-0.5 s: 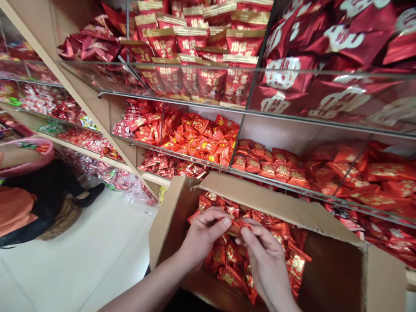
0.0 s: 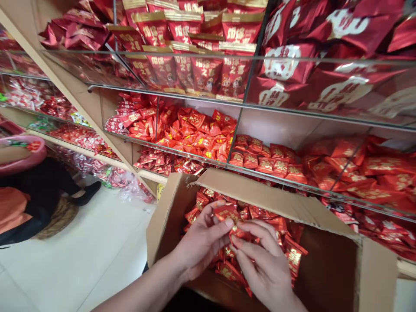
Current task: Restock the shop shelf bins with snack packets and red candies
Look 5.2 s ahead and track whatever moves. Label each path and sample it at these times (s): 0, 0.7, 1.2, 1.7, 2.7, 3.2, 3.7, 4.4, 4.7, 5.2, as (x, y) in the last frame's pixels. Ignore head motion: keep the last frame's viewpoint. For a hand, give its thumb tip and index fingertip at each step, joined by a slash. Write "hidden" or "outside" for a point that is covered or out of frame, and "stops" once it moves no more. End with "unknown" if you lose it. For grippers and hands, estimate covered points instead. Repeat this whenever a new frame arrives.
small red candy packet with gold print: (230, 220) (244, 206) (265, 146) hidden hidden hidden hidden hidden hidden hidden
small red candy packet with gold print: hidden hidden hidden hidden hidden hidden hidden (252, 224) (247, 230) (245, 239)
left hand: (230, 218)/(227, 204) (240, 216)/(238, 185) (259, 156)/(260, 140) (260, 153)/(257, 139) (260, 154)/(259, 140) (265, 260)/(291, 256) (231, 249)/(247, 246) (246, 230)/(239, 206) (245, 226)/(240, 218) (236, 226)/(234, 227)
right hand: (242, 249)/(235, 242) (261, 217)/(259, 220) (267, 142)/(269, 148) (263, 142)/(268, 149) (271, 136)/(273, 139) unknown

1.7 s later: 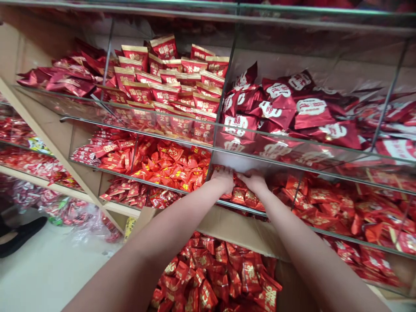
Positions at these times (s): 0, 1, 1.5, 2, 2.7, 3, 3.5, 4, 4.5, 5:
small red candy packet with gold print: hidden hidden hidden hidden (228, 265) (223, 274) (220, 286) (206, 260) (210, 257) (221, 256)
left hand: (236, 185)/(233, 170) (235, 185)/(234, 172) (241, 310)/(265, 300) (209, 300)/(226, 293) (221, 275)/(216, 245) (221, 269)/(217, 259) (210, 271)/(210, 272) (218, 285)/(205, 239) (213, 263)/(203, 229) (227, 266)/(218, 241)

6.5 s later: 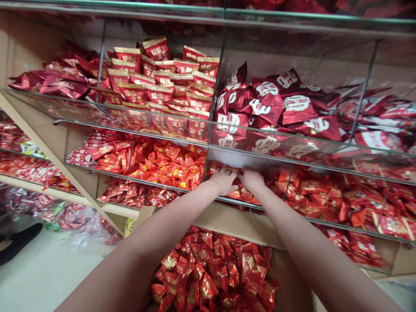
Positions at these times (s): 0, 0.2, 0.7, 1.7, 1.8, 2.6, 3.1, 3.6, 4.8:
left hand: (238, 187)/(235, 174) (238, 188)/(234, 175) (235, 178)/(228, 165) (222, 177)/(221, 163) (222, 177)/(223, 163) (230, 179)/(225, 165) unknown
right hand: (239, 175)/(242, 174) (238, 176)/(242, 175) (237, 176)/(236, 174) (237, 176)/(236, 174) (239, 176)/(235, 170) (235, 178)/(232, 169) (247, 187)/(241, 181) (263, 299)/(256, 293) (253, 178)/(249, 180)

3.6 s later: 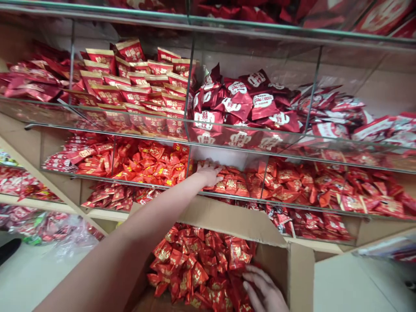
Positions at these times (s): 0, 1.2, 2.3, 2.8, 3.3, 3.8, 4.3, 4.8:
small red candy packet with gold print: hidden hidden hidden hidden hidden hidden (224, 269) (218, 264)
left hand: (224, 177)/(223, 167) (223, 175)/(225, 172) (220, 173)/(222, 164) (226, 172)/(223, 164) (193, 280)/(200, 286) (200, 273)/(205, 275) (211, 274)/(214, 259) (214, 262)/(215, 260)
right hand: (247, 281)/(242, 277) (237, 173)/(234, 175) (235, 170)/(230, 168) (233, 169)/(230, 166) unknown

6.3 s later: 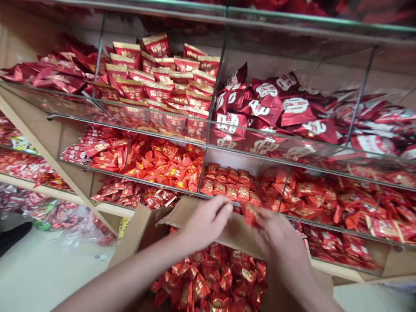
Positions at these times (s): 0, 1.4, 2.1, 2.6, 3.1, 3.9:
left hand: (230, 206)/(234, 210) (223, 185)/(222, 168) (219, 176)/(219, 165) (219, 170)/(219, 164) (219, 180)/(219, 171) unknown
right hand: (251, 227)/(247, 220) (230, 182)/(225, 177) (225, 179)/(225, 171) (223, 177)/(224, 170) unknown

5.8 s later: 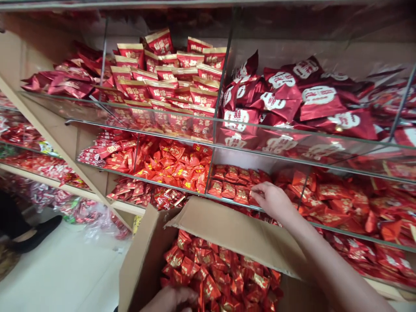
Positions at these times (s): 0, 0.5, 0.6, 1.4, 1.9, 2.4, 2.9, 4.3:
small red candy packet with gold print: hidden hidden hidden hidden (210, 311) (230, 287) (224, 266) (218, 185)
right hand: (253, 194)/(249, 192) (245, 196)/(241, 191) (246, 195)/(243, 191) outside/(200, 303) outside/(207, 289) (243, 265)/(239, 276) (241, 267)/(238, 272) (219, 192)/(223, 188)

